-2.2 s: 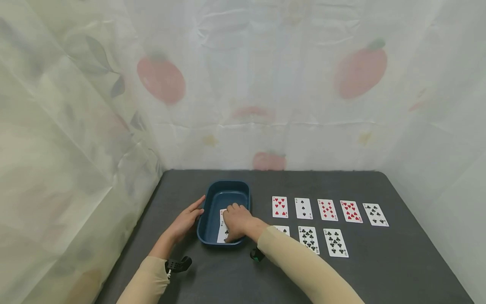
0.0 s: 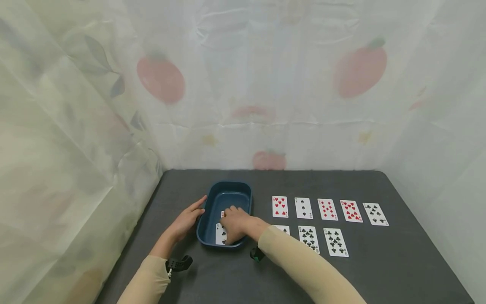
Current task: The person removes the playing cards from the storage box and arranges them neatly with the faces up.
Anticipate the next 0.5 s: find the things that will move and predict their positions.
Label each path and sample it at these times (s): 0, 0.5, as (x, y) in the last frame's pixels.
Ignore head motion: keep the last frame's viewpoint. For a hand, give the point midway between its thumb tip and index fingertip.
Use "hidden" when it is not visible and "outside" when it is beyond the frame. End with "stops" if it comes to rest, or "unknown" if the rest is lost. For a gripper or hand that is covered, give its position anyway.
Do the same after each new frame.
three of clubs card: (223, 233) (228, 220)
right hand: (218, 237) (224, 219)

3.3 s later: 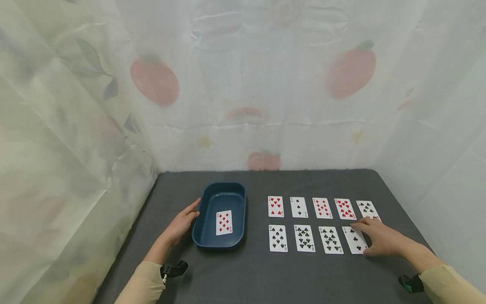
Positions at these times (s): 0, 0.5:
right hand: (352, 243) (323, 217)

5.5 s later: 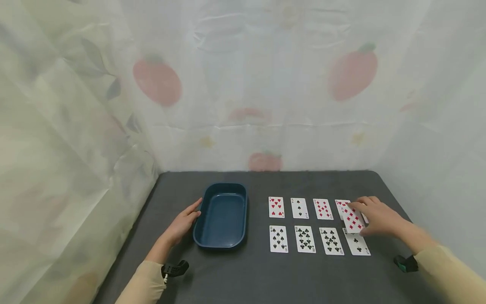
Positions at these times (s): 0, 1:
nine of diamonds card: (353, 219) (383, 243)
right hand: (350, 221) (383, 244)

